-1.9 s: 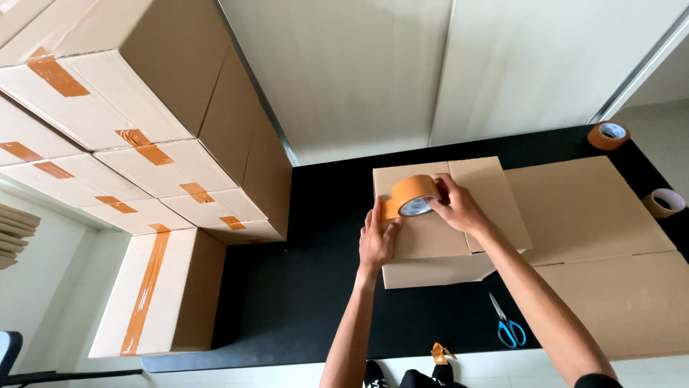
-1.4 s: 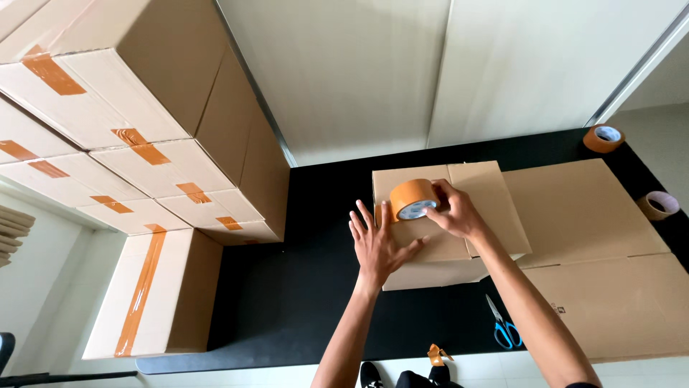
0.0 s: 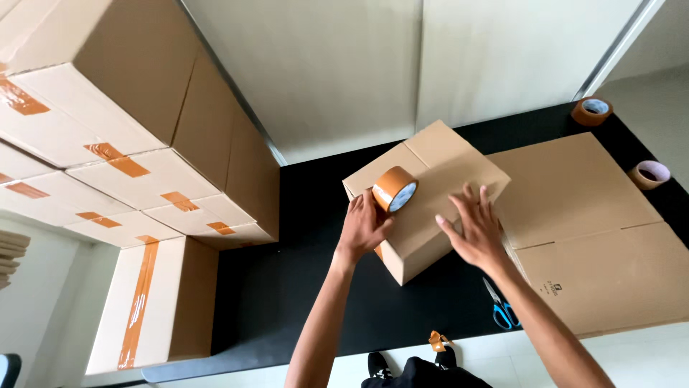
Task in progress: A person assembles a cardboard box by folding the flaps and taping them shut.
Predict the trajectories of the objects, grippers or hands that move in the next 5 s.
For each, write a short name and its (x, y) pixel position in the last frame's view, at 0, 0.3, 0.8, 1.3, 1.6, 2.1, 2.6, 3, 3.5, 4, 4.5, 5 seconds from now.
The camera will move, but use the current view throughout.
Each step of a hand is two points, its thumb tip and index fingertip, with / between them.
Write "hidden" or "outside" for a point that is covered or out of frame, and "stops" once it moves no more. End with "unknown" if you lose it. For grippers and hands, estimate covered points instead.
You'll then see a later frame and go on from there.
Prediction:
brown cardboard box: (426, 199) (395, 192) (385, 193) (386, 193) (387, 193) (440, 182) (458, 182) (474, 188) (480, 189) (476, 195) (484, 187) (469, 195)
orange packing tape roll: (395, 190) (398, 194) (395, 185) (396, 188) (397, 186) (452, 181) (476, 189) (502, 196) (497, 198) (495, 200) (501, 198) (488, 190)
left hand: (393, 221)/(378, 198) (399, 235)/(387, 212) (398, 211)/(388, 213) (406, 215)/(388, 212) (406, 211)/(390, 212) (454, 205)/(439, 205) (478, 215)/(462, 209) (502, 225)/(484, 215) (503, 233)/(480, 213) (497, 236)/(480, 216) (503, 227)/(484, 215) (489, 218)/(472, 211)
right hand: (437, 218)/(449, 197) (424, 176)/(420, 160) (424, 202)/(410, 194) (403, 217)/(409, 192) (405, 217)/(410, 192) (455, 228)/(465, 202) (477, 233)/(488, 208) (500, 239)/(511, 216) (503, 252)/(515, 233) (501, 316)/(508, 299) (498, 315)/(500, 305) (508, 308)/(503, 297)

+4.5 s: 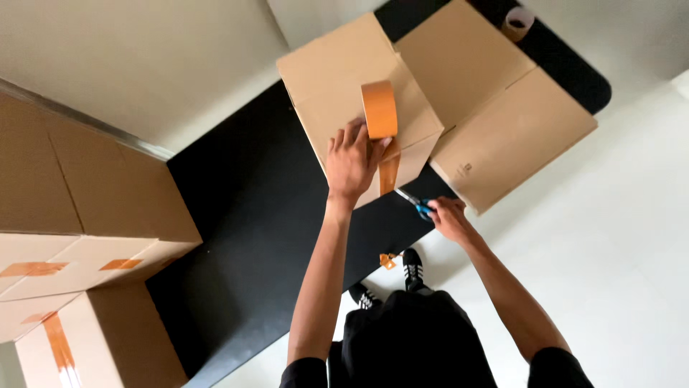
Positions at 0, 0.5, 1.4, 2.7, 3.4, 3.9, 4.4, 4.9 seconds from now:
brown cardboard box: (358, 106) (351, 117) (337, 127) (294, 146) stops
orange packing tape roll: (379, 110) (364, 106) (344, 125) (285, 151) (292, 142) (292, 142) (295, 142) (249, 141)
blue-handled scissors: (418, 205) (415, 201) (398, 79) (349, 143) (348, 146) (343, 149) (334, 154) (338, 123)
left hand: (391, 140)/(370, 134) (375, 136)/(359, 135) (352, 152)/(337, 140) (311, 178)/(273, 125) (315, 168)/(280, 123) (317, 167)/(281, 122) (318, 167)/(282, 121) (276, 154)/(214, 120)
right hand: (429, 213)/(427, 203) (426, 210)/(420, 202) (387, 91)/(397, 84) (369, 164)/(366, 144) (362, 163)/(363, 146) (356, 160)/(360, 147) (348, 165)/(351, 149) (358, 123)/(349, 114)

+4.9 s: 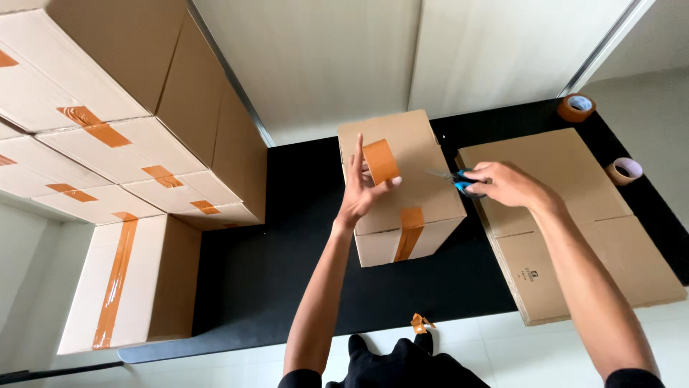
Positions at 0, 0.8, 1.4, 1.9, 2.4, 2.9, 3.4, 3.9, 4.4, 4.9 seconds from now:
orange packing tape roll: (381, 163) (372, 175) (368, 178) (368, 178) (371, 180) (487, 192) (474, 285) (444, 294) (439, 300) (439, 300)
blue-handled scissors: (458, 181) (432, 170) (433, 171) (433, 171) (434, 177) (540, 195) (506, 285) (479, 293) (480, 307) (480, 307)
left hand: (400, 182)/(360, 136) (386, 197)/(353, 151) (392, 252)/(395, 219) (394, 241)/(388, 211) (388, 202)/(367, 190) (502, 221)/(476, 206) (478, 310)/(470, 286) (446, 317)/(441, 292) (479, 294)/(450, 276) (498, 202)/(489, 189)
right hand: (469, 189)/(463, 179) (434, 180)/(439, 175) (385, 266)/(399, 216) (402, 211)/(423, 172) (420, 194)/(429, 168) (507, 207)/(533, 186) (487, 293)/(504, 276) (463, 302)/(479, 288) (482, 272)/(501, 261) (524, 195)/(558, 171)

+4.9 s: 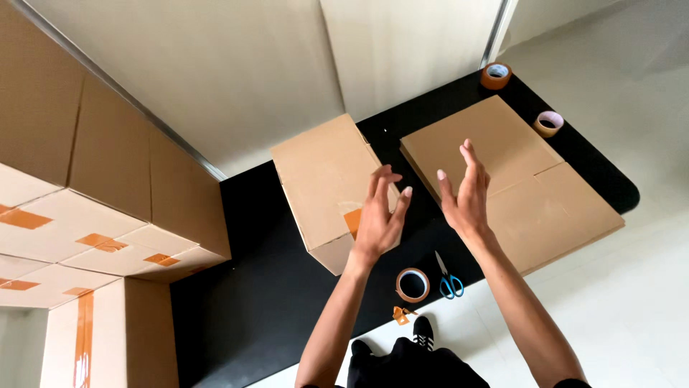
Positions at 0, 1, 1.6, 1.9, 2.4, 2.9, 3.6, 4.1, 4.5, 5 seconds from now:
brown cardboard box: (335, 192) (341, 191) (339, 183) (333, 181) (341, 206) (339, 210) (335, 208) (337, 214) (341, 217) (338, 209)
left hand: (410, 190)/(402, 178) (312, 218)/(292, 210) (309, 222)/(288, 205) (313, 236)/(285, 204) (336, 285)/(318, 249) (322, 289)/(308, 256) (286, 230)/(280, 212) (260, 247)/(257, 238) (275, 262)/(272, 257) (288, 250)/(259, 232)
right hand: (440, 175)/(461, 146) (364, 181)/(379, 184) (372, 185)/(381, 187) (368, 200)/(373, 183) (372, 267)/(377, 241) (389, 266)/(387, 240) (375, 184)/(378, 186) (407, 185)/(408, 182) (409, 196)/(417, 193) (397, 195)/(406, 170)

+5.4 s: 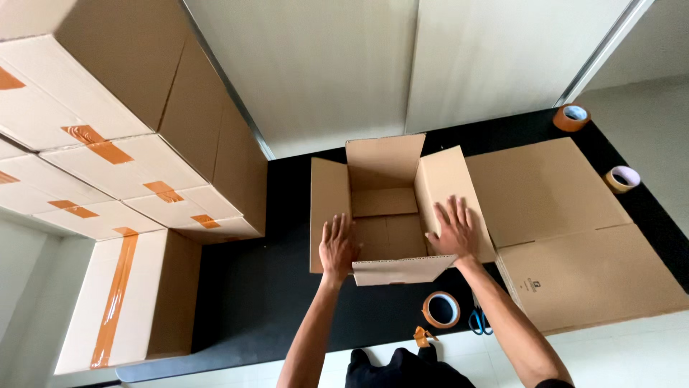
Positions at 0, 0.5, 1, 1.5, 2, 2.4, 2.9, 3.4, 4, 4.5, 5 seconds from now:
left hand: (362, 246)/(354, 221) (358, 255)/(354, 227) (397, 266)/(393, 243) (402, 281)/(396, 249) (404, 302)/(393, 261) (404, 301)/(394, 260) (437, 298)/(432, 265) (393, 293)/(377, 256) (358, 265)/(339, 240) (403, 271)/(389, 252) (439, 295)/(437, 265)
right hand: (429, 234)/(434, 202) (426, 237)/(432, 205) (409, 252)/(409, 241) (401, 232)/(411, 235) (394, 230)/(405, 242) (423, 202)/(424, 194) (489, 204)/(453, 191) (446, 243)/(441, 237) (384, 263)/(397, 253) (476, 189)/(449, 183) (469, 209)/(459, 208)

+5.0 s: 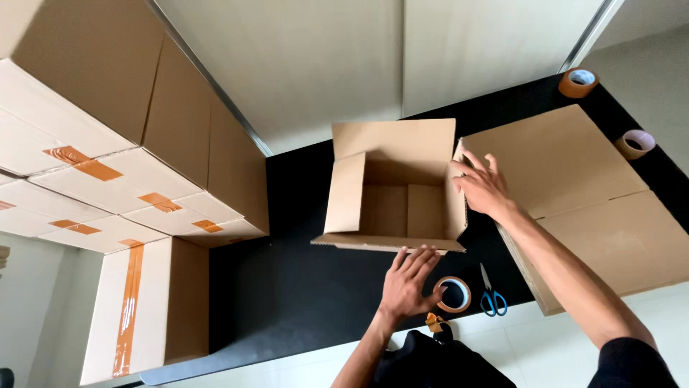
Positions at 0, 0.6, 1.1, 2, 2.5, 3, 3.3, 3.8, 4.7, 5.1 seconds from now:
brown cardboard box: (395, 192) (411, 198) (418, 193) (415, 190) (418, 194) (419, 199) (416, 200) (415, 196) (409, 198) (402, 211)
left hand: (445, 285)/(441, 255) (380, 256)/(354, 232) (425, 272)/(420, 245) (427, 270)/(425, 226) (424, 261)/(416, 230) (419, 263)/(414, 237) (416, 263)/(416, 266) (428, 276)/(416, 240) (427, 293)/(424, 249) (363, 252)/(359, 230)
right hand: (473, 192)/(462, 192) (408, 250)/(409, 245) (410, 175)/(420, 153) (417, 183)/(424, 170) (416, 198)/(424, 175) (436, 262)/(419, 237) (440, 264)/(439, 263) (416, 240)/(423, 209) (425, 200)/(424, 171) (428, 226)/(443, 213)

